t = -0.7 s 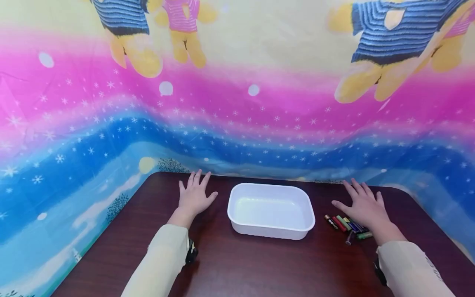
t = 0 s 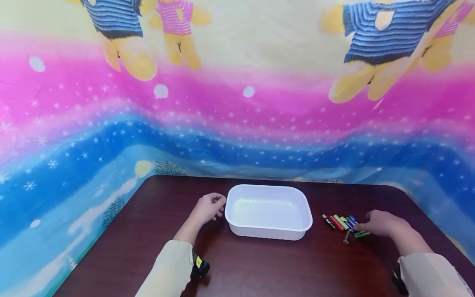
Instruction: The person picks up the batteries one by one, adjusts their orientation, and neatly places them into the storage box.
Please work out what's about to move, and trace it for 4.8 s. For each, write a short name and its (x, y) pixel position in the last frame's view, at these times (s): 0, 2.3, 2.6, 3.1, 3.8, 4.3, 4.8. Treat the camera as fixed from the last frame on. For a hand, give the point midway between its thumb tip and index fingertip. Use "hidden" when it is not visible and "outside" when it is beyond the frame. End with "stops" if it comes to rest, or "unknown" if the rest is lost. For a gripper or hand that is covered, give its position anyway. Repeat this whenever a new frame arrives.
light green battery: (362, 234) hidden (362, 214) (351, 206) (343, 201) (337, 198) (329, 194)

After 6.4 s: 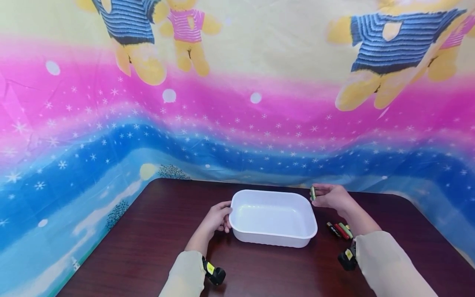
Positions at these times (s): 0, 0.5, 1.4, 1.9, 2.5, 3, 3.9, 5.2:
light green battery: (313, 193) (305, 191) (296, 187) (289, 185) (280, 184) (271, 189) (264, 192) (260, 199)
right hand: (314, 195) (308, 193) (298, 186) (291, 185) (282, 183) (273, 190) (266, 193) (263, 201)

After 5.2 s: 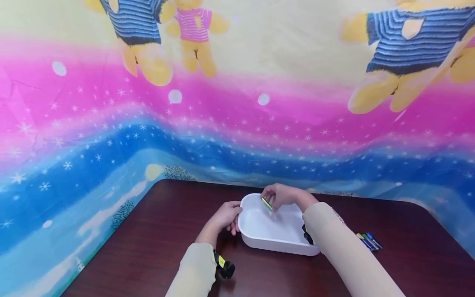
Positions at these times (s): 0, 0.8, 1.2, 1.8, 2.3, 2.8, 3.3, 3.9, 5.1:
light green battery: (266, 204) (261, 210) (258, 213) (254, 215) stops
left hand: (245, 207) (247, 207) (246, 205) (246, 199) (247, 199) stops
right hand: (269, 206) (262, 213) (260, 216) (256, 219) (254, 220) (253, 220) (253, 219) (254, 219) (322, 198)

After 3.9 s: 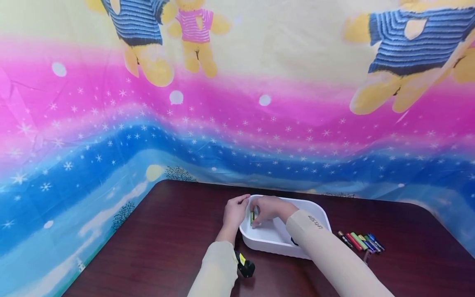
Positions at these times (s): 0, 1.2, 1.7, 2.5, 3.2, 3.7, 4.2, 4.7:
blue battery: (377, 243) (377, 243) (377, 243) (377, 243) (376, 234) (359, 215) (339, 204) (323, 196)
right hand: (255, 220) (324, 199) (371, 227) (381, 245) (381, 236) (360, 217) (340, 204) (325, 195)

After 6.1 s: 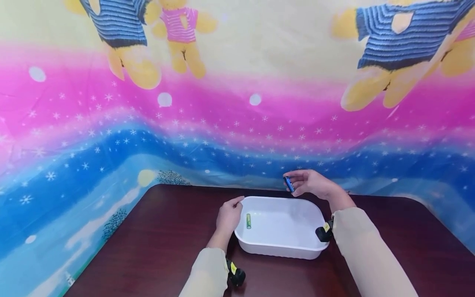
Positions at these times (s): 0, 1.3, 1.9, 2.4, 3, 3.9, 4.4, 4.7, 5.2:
blue battery: (289, 185) (268, 208) (257, 215) (254, 218) stops
right hand: (291, 186) (271, 211) (259, 218) (256, 220) (254, 221) (255, 218) (254, 219) (254, 218) (270, 203)

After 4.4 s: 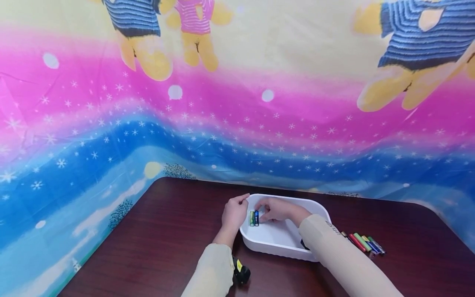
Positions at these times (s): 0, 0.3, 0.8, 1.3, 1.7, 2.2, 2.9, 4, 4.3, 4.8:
dark green and silver battery: (377, 245) (377, 245) (377, 245) (377, 245) (377, 245) (377, 245) (377, 245) (381, 238) (377, 229) (366, 221)
right hand: (259, 217) (260, 216) (278, 202) (312, 194) (339, 200) (366, 226) (385, 249) (386, 241) (381, 232) (369, 225)

